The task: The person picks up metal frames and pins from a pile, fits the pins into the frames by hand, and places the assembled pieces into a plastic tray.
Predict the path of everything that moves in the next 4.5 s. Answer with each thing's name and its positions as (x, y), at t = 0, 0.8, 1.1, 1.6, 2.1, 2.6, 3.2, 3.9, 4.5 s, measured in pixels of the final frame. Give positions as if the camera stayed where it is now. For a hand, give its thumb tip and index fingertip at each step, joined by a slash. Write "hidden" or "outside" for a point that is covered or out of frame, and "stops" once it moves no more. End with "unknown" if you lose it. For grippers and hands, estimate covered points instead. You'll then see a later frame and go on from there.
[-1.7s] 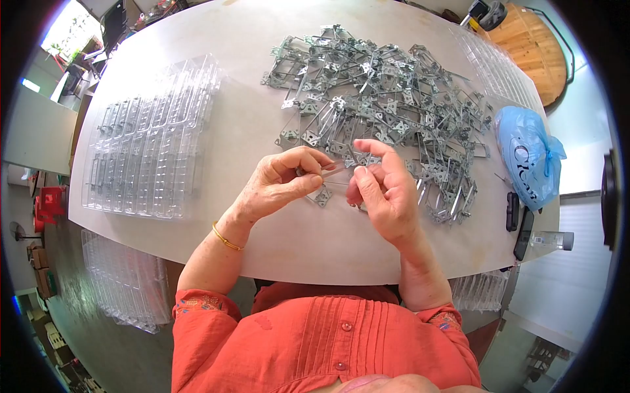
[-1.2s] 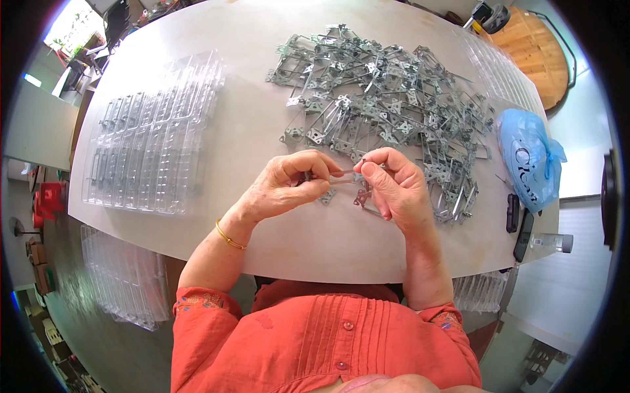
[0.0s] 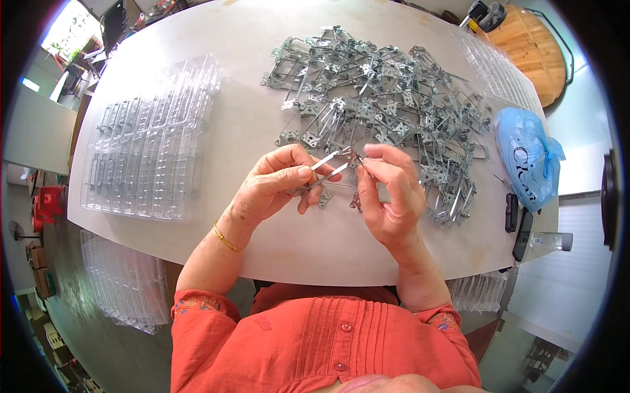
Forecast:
metal frame with two end plates: (326, 170) (323, 179) (321, 180) (314, 164) (330, 172) (328, 166) (328, 157) (325, 155) (329, 158)
thin metal pin: (361, 160) (355, 184) (353, 169) (360, 162) (353, 166) (357, 159) (367, 152) (355, 168) (358, 162)
left hand: (305, 166)/(306, 174) (294, 169)/(296, 180) (294, 170)/(296, 183) (290, 157)/(291, 170) (322, 180)/(316, 190) (311, 166)/(315, 171) (293, 166)/(324, 139) (284, 142)/(310, 134) (296, 161)/(312, 139)
right hand: (364, 169)/(369, 163) (356, 179)/(360, 173) (363, 172)/(360, 166) (364, 171)/(366, 163) (357, 174)/(358, 179) (364, 168)/(367, 164) (368, 160)/(364, 159) (355, 176)/(359, 171) (358, 167)/(364, 165)

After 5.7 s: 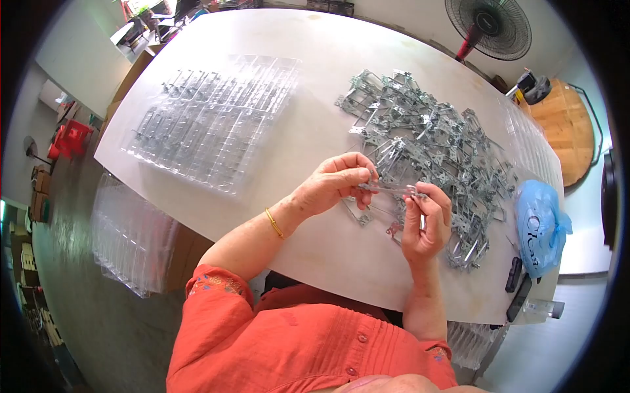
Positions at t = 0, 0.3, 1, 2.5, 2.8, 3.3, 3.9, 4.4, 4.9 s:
metal frame with two end plates: (390, 189) (396, 191) (360, 137) (199, 85) (199, 86) (209, 86) (223, 85) stops
thin metal pin: (411, 196) (414, 196) (391, 208) (353, 230) (346, 235) (328, 251) (319, 257) stops
left hand: (364, 171)/(373, 175) (371, 180)/(375, 182) (336, 151)/(338, 141) (209, 86)/(204, 90) (209, 85)/(203, 89) (271, 86)/(265, 77) (351, 193)/(352, 182) (367, 158)/(352, 143) (373, 128)/(363, 125)
right hand: (411, 199)/(417, 198) (415, 198)/(419, 197) (394, 210)/(398, 209) (357, 233)/(364, 228) (350, 238)/(358, 234) (340, 252)/(343, 248) (329, 264)/(337, 263) stops

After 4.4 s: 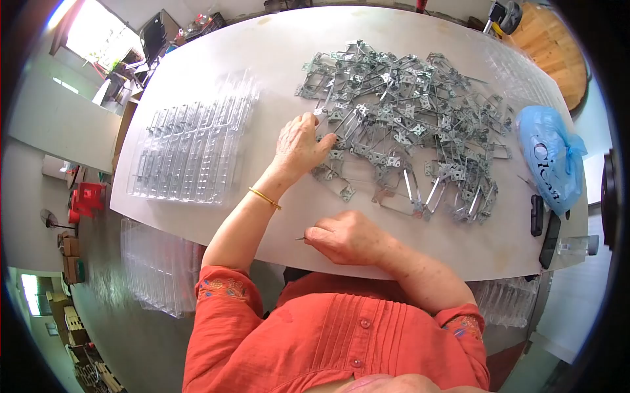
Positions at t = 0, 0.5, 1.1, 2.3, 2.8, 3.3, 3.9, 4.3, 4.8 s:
metal frame with two end plates: (326, 99) (330, 92) (325, 112) (329, 148) (331, 155) (338, 162) (336, 182) (329, 166) (330, 171)
thin metal pin: (301, 239) (303, 236) (317, 205) (357, 127) (351, 139) (352, 145) (382, 130) (368, 147) (362, 156)
left hand: (331, 135)/(315, 126) (331, 105)/(323, 106) (321, 121)/(325, 121) (315, 140)/(319, 153) (325, 154)/(331, 150) (339, 172)/(339, 157) (339, 182)/(348, 174) (320, 152)/(336, 152) (318, 163)/(335, 156)
right hand: (315, 243)/(320, 241) (317, 241)/(321, 238) (323, 216)/(321, 210) (359, 136)/(362, 130) (360, 146)/(361, 140) (357, 150)/(356, 150) (380, 136)/(381, 139) (369, 150)/(373, 142) (359, 153)/(361, 145)

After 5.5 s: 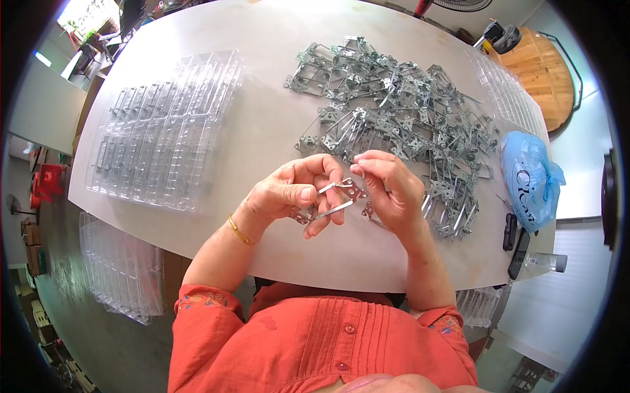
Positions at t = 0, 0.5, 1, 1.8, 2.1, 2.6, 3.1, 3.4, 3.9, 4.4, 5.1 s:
metal frame with two end plates: (330, 200) (333, 176) (341, 183) (338, 165) (341, 180) (335, 167) (330, 172) (331, 173) (345, 180) (338, 172) (341, 176)
thin metal pin: (354, 164) (361, 164) (354, 175) (375, 155) (363, 167) (368, 157) (364, 159) (364, 161) (366, 164) (399, 154) (376, 167)
left hand: (306, 192)/(335, 182) (323, 173)/(336, 159) (344, 207)/(354, 168) (333, 176)/(335, 150) (333, 161)/(334, 178) (328, 157)/(334, 168) (335, 168)/(340, 173) (337, 174)/(343, 176) (343, 193)/(342, 192) (330, 164)/(332, 178) (333, 171)/(334, 181)
right hand: (363, 173)/(363, 168) (371, 175)/(370, 167) (364, 183)/(365, 183) (375, 163)/(379, 160) (364, 171)/(372, 166) (374, 165)/(376, 164) (372, 171)/(375, 170) (372, 170)/(375, 171) (369, 169)/(367, 173) (401, 154)/(402, 150) (371, 169)/(378, 165)

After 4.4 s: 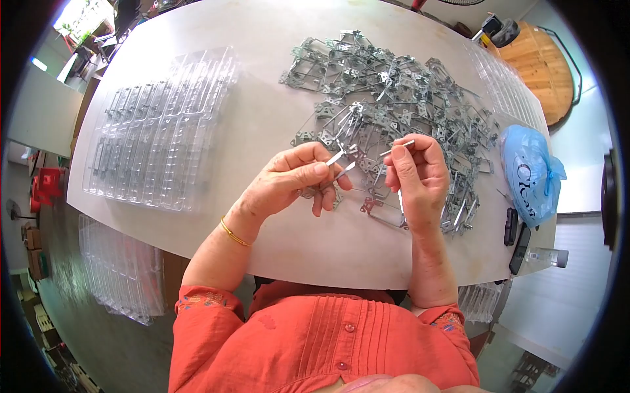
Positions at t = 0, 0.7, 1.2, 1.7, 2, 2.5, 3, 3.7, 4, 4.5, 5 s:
metal frame with two end plates: (335, 168) (337, 172) (334, 180) (323, 188) (322, 176) (333, 178) (337, 177) (334, 171) (337, 168) (327, 162) (311, 170)
thin metal pin: (397, 148) (374, 162) (372, 173) (358, 188) (354, 167) (362, 171) (364, 173) (389, 154) (373, 148) (357, 160) (371, 143)
left hand: (326, 161)/(329, 174) (329, 167)/(331, 178) (321, 170)/(323, 184) (308, 175)/(311, 189) (302, 167)/(306, 183) (326, 186)/(332, 167) (333, 192)/(343, 158) (341, 191)/(345, 152) (336, 190)/(340, 149) (327, 175)/(343, 147) (318, 147)/(337, 146)
right hand: (399, 148)/(400, 145) (369, 165)/(376, 160) (361, 173)/(364, 154) (363, 179)/(358, 171) (363, 171)/(360, 167) (361, 181)/(361, 189) (369, 176)/(367, 196) (383, 165)/(372, 157) (370, 164)/(362, 161) (369, 155)/(355, 159) (369, 157)/(361, 159)

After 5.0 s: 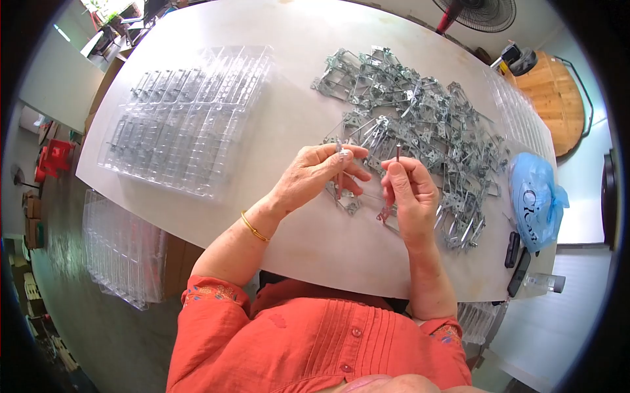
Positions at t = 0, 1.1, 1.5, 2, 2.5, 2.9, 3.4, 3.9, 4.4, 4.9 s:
metal frame with two end plates: (340, 173) (365, 194) (359, 176) (361, 171) (358, 176) (367, 194) (355, 172) (362, 172) stops
thin metal pin: (398, 154) (392, 166) (404, 160) (387, 162) (385, 167) (407, 162) (385, 165) (384, 170) (380, 170) (381, 177)
left hand: (351, 151)/(365, 154) (364, 166)/(377, 179) (357, 154)/(374, 169) (362, 165)/(369, 160) (369, 187)/(366, 169) (373, 210)/(374, 191) (356, 162)/(365, 161) (364, 172)/(367, 168) stops
right hand: (395, 167)/(387, 168) (393, 176)/(396, 168) (403, 171)/(402, 162) (394, 173)/(394, 165) (388, 176)/(386, 166) (412, 166)/(407, 168) (389, 174)/(385, 170) (386, 178)/(386, 175) (387, 180)/(384, 182) (380, 187)/(380, 173)

